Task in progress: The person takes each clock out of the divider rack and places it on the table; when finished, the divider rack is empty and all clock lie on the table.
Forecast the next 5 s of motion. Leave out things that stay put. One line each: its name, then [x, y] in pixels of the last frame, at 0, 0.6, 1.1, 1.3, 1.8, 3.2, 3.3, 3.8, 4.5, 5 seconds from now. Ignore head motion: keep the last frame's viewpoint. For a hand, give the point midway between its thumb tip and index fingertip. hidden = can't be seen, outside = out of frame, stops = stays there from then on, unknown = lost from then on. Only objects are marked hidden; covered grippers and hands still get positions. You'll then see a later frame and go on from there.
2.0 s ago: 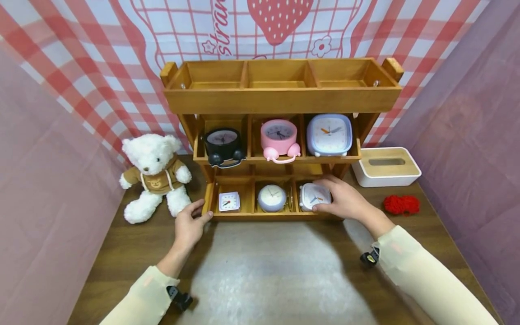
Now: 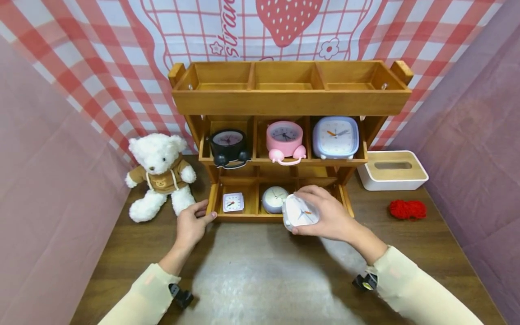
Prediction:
white rounded-square alarm clock: [300, 212] [237, 246] [228, 251] stops
right hand: [292, 213] [231, 248] [221, 252] [220, 252] [233, 250] [276, 200] [276, 198] [274, 196] [271, 198] [270, 198]

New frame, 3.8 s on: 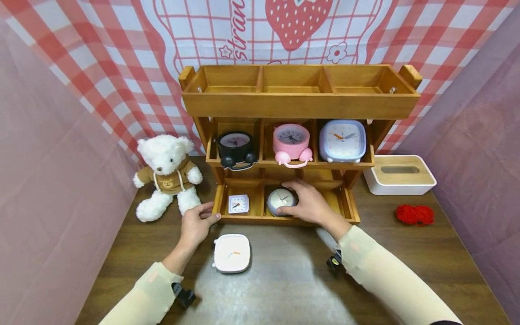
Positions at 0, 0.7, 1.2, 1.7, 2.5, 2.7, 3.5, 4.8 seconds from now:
round gray alarm clock: [281, 201] [280, 202] [280, 202] [279, 202] [280, 202] [279, 200] [283, 208] [280, 256]
right hand: [279, 198] [276, 200] [275, 200] [274, 200] [276, 201] [276, 199] [281, 207] [276, 255]

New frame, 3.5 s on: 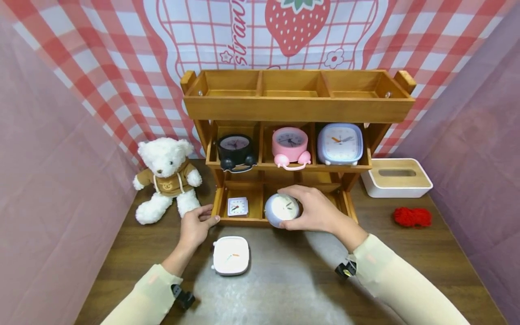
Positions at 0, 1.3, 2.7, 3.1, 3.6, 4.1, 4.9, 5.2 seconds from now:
round gray alarm clock: [282, 209] [279, 258] stops
right hand: [279, 209] [274, 257] [273, 231] [256, 208] [241, 202] [239, 203] [241, 209] [240, 209]

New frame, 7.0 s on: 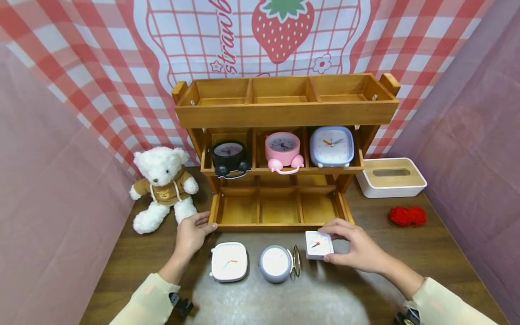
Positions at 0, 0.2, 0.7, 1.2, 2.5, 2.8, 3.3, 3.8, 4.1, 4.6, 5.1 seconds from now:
small lavender square clock: [318, 245] [325, 249] [331, 259] stops
right hand: [320, 244] [326, 249] [332, 258] [332, 261] [344, 173] [343, 163] [333, 155] [332, 149] [331, 146] [340, 146] [345, 155]

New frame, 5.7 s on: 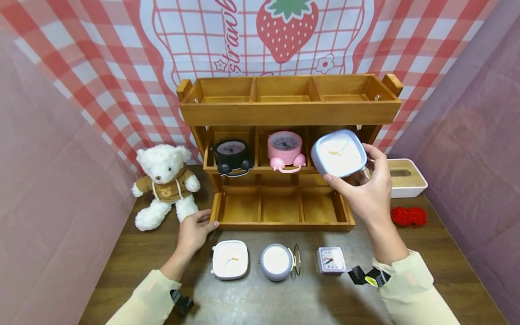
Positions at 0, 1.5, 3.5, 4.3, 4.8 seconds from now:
large light blue square clock: [339, 154] [228, 303] [225, 307] stops
right hand: [343, 161] [237, 300] [235, 299] [279, 203] [290, 167]

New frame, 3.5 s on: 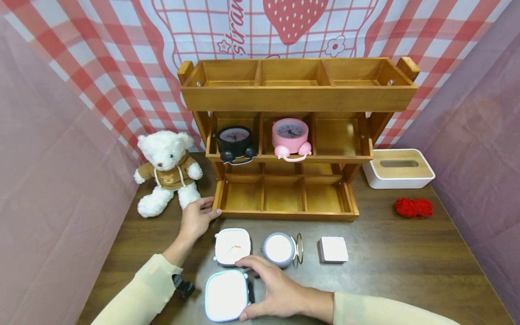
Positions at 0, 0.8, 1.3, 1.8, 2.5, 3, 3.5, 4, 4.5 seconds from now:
pink twin-bell alarm clock: [291, 137] [291, 137] [291, 137] [291, 138] [290, 144] [289, 146] [290, 148] [291, 152] [300, 174]
right hand: [237, 288] [283, 194] [295, 157] [290, 149] [290, 153] [291, 158] [293, 149] [293, 153] [302, 176]

